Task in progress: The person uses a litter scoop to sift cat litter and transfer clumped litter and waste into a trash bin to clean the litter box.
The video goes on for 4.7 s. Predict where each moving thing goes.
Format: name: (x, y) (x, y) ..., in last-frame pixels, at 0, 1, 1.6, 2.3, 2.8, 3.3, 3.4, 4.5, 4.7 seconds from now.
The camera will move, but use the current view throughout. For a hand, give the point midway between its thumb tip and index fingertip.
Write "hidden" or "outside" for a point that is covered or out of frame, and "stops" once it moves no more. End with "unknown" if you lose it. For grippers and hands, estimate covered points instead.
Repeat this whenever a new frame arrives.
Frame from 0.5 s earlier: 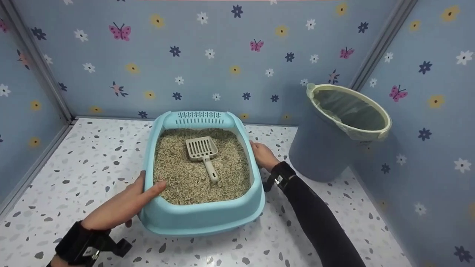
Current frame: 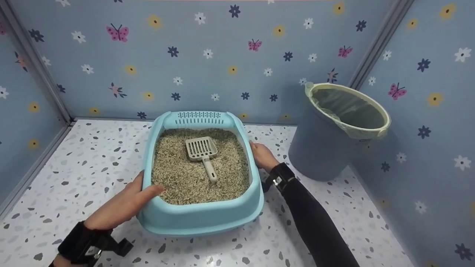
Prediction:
light blue litter box: (200, 174) (195, 172) (193, 173) (192, 172) (193, 171) (196, 167) (197, 167) (202, 161) (201, 162)
left hand: (154, 168) (141, 171) (122, 154) (127, 164) (133, 170) (130, 160) (129, 158) (133, 163) (141, 167)
right hand: (243, 145) (251, 145) (256, 161) (264, 155) (271, 155) (274, 163) (275, 166) (274, 168) (270, 156)

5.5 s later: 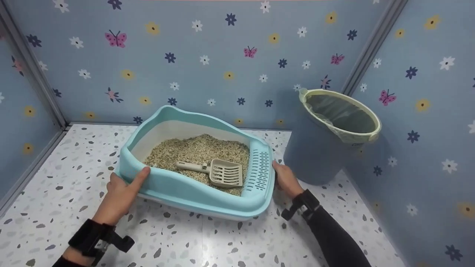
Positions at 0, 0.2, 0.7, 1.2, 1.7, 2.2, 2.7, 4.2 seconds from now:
left hand: (127, 165) (127, 166) (124, 156) (130, 162) (140, 162) (144, 155) (149, 164) unknown
right hand: (266, 164) (265, 156) (267, 161) (268, 156) (264, 159) (263, 166) (252, 160) unknown

